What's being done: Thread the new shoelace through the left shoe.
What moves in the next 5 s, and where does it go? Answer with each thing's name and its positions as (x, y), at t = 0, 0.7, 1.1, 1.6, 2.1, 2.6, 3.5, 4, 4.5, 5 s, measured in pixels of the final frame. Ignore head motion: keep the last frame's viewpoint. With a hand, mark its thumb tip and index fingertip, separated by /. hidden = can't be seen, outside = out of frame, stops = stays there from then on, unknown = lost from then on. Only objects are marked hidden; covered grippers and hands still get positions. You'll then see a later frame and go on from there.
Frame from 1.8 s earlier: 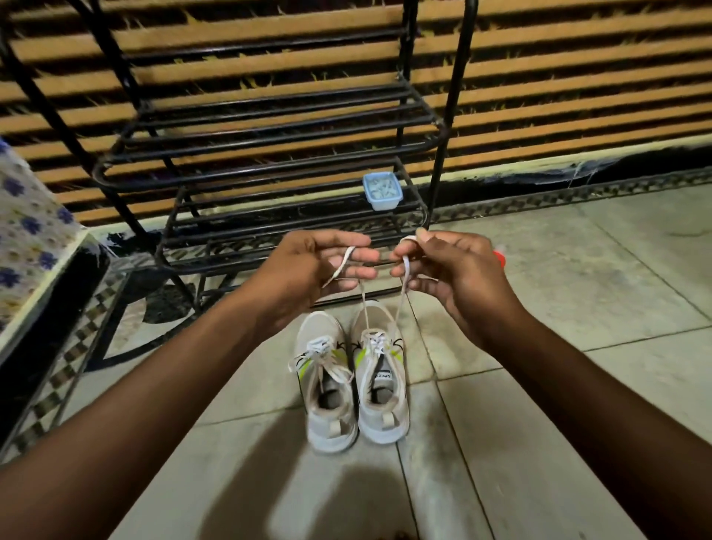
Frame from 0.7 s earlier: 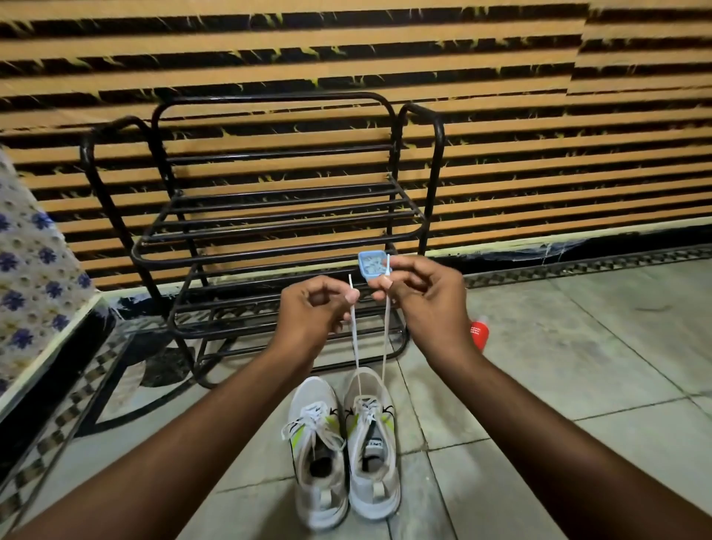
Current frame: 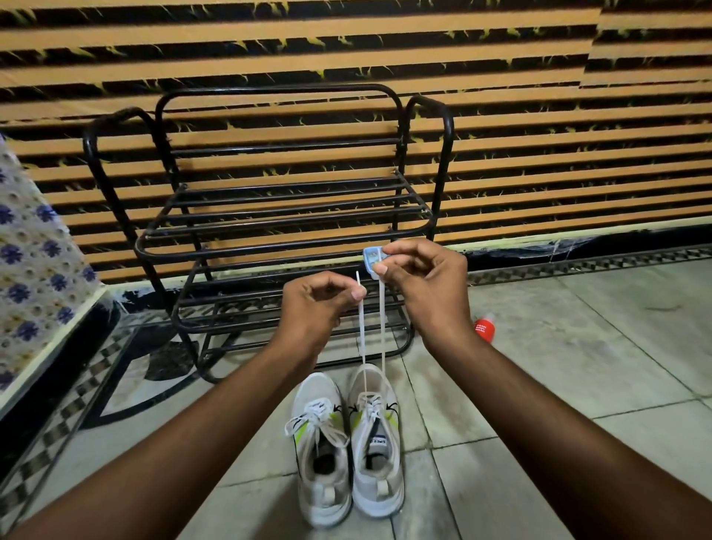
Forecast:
white shoelace: (373, 396) (367, 385) (372, 413) (383, 415) (383, 419) (383, 418) (376, 411) (373, 409) (372, 398) (370, 395)
left hand: (362, 289)/(360, 289) (350, 303)/(353, 309) (360, 377)/(362, 381) (365, 408)/(377, 410) (381, 404)/(369, 415) (376, 411)/(369, 408) (359, 388)/(363, 394) (357, 357)/(364, 353) (359, 284)/(361, 280) (363, 282)/(363, 278)
right hand: (379, 265)/(387, 251) (403, 294)/(397, 285) (403, 363)/(396, 360) (390, 427)/(389, 417) (388, 436)/(383, 418) (391, 436)/(389, 433) (383, 433)/(384, 429) (410, 360)/(402, 348) (390, 277)/(388, 274) (376, 280)/(380, 270)

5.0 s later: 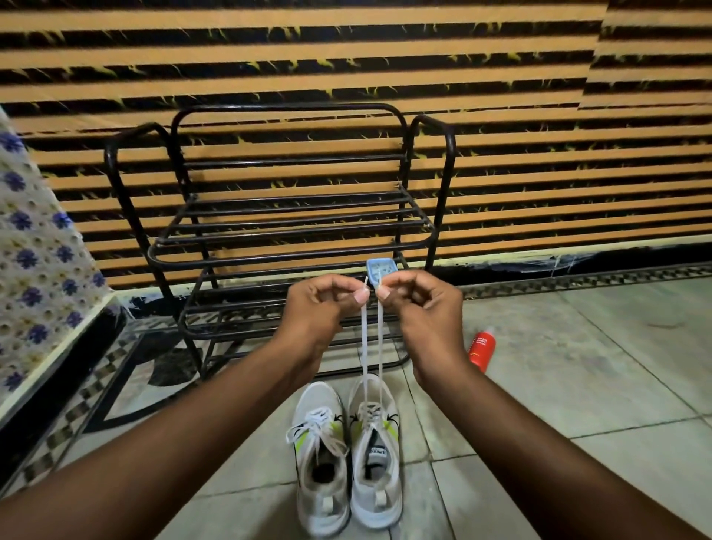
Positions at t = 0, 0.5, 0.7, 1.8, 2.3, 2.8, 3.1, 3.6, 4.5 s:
white shoelace: (372, 403) (372, 403) (373, 403) (374, 416) stops
left hand: (366, 293)/(366, 289) (369, 292)/(368, 290) (371, 293)/(371, 289) (360, 341)/(362, 340) (348, 414)/(369, 419) (354, 420)/(367, 422) (351, 421)/(360, 417) (358, 418)/(369, 420) (348, 412)/(364, 412)
right hand: (379, 291)/(383, 282) (384, 287)/(392, 270) (382, 285)/(392, 268) (414, 321)/(412, 315) (394, 423)/(396, 420) (388, 454)/(386, 434) (390, 454)/(388, 432) (390, 449)/(385, 430) (388, 454)/(385, 442)

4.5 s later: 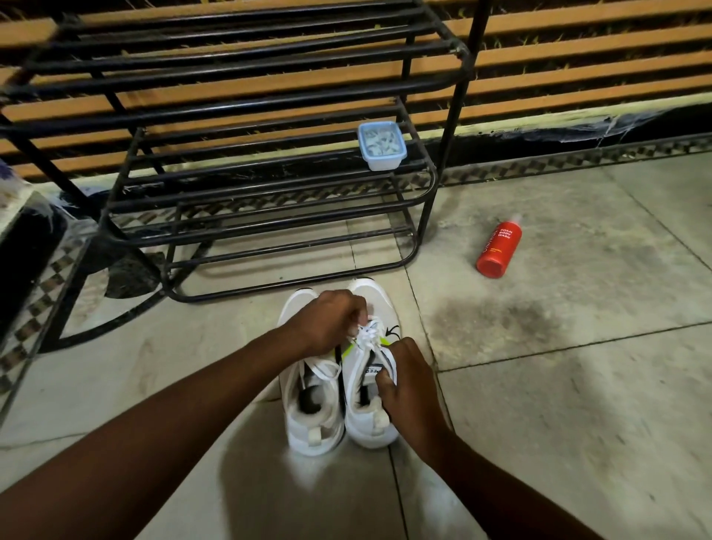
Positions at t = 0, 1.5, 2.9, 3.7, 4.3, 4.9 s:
white shoelace: (370, 335) (376, 338) (384, 346) (376, 336) (374, 337) (366, 344)
white and lime sneaker: (369, 365) (369, 366) (370, 368) (371, 365) (369, 367) (370, 385)
left hand: (339, 327)/(359, 326) (348, 336)/(361, 338) (375, 337)/(365, 341) (343, 344)/(358, 349) (351, 330)/(360, 336) (348, 265)/(358, 275)
right hand: (387, 373)/(384, 360) (386, 373)/(386, 360) (385, 370)/(386, 361) (385, 371)/(385, 359) (385, 369)/(384, 362) (418, 302)/(399, 293)

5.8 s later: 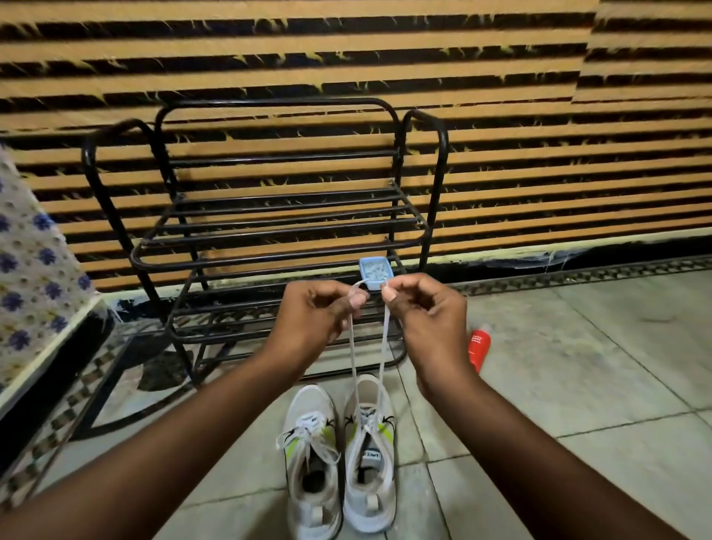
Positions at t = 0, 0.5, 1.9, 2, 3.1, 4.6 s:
white shoelace: (367, 407) (365, 405) (363, 404) (363, 409) (367, 418) (367, 425)
left hand: (356, 294)/(364, 298) (351, 286)/(351, 284) (357, 287)/(353, 284) (349, 294)/(350, 291) (374, 452)/(346, 436) (377, 455)/(354, 433)
right hand: (387, 291)/(387, 285) (374, 292)/(383, 276) (371, 299)/(383, 285) (377, 306)/(384, 295) (366, 426)/(369, 418) (380, 429)/(375, 432)

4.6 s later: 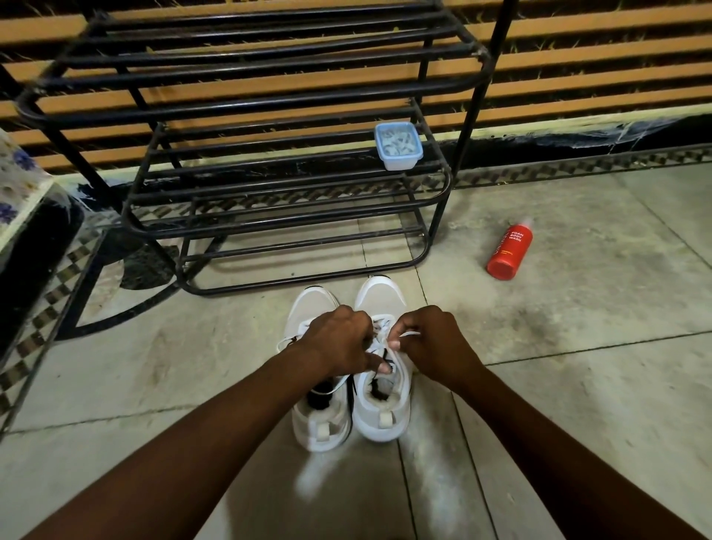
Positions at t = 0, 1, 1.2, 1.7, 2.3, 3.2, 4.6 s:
white shoelace: (382, 336) (380, 348) (383, 345) (385, 351) (388, 351) (385, 354) (377, 356)
left hand: (392, 368)/(365, 344) (359, 221)/(361, 222) (357, 154)/(360, 156) (363, 149)/(364, 136) (377, 143)/(379, 128) (370, 149)/(374, 139) (388, 323)/(392, 331)
right hand: (396, 342)/(391, 345) (418, 204)/(417, 194) (441, 126)/(444, 117) (416, 134)/(429, 113) (396, 130)/(436, 95) (392, 134)/(430, 98) (402, 333)/(394, 334)

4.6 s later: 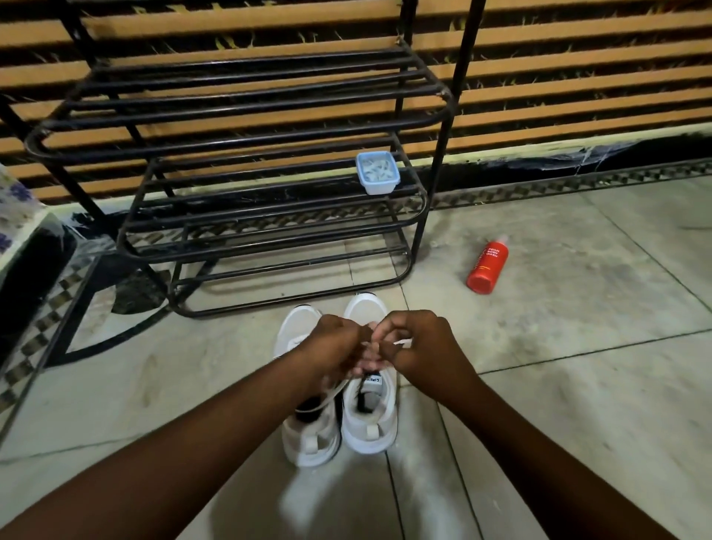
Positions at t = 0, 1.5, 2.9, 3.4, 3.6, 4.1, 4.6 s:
white shoelace: (362, 367) (344, 376) (376, 343) (371, 338) (372, 338) (377, 335) (372, 326)
left hand: (372, 336)/(376, 344) (341, 338)/(344, 337) (382, 340)/(376, 345) (375, 347)/(372, 339) (355, 335)/(367, 325) (363, 337)/(375, 343) (342, 310)/(355, 307)
right hand: (384, 344)/(376, 345) (363, 370)/(363, 373) (386, 323)/(377, 319) (384, 337)/(390, 332) (388, 335)/(390, 327) (387, 334)/(390, 332) (396, 334)/(399, 334)

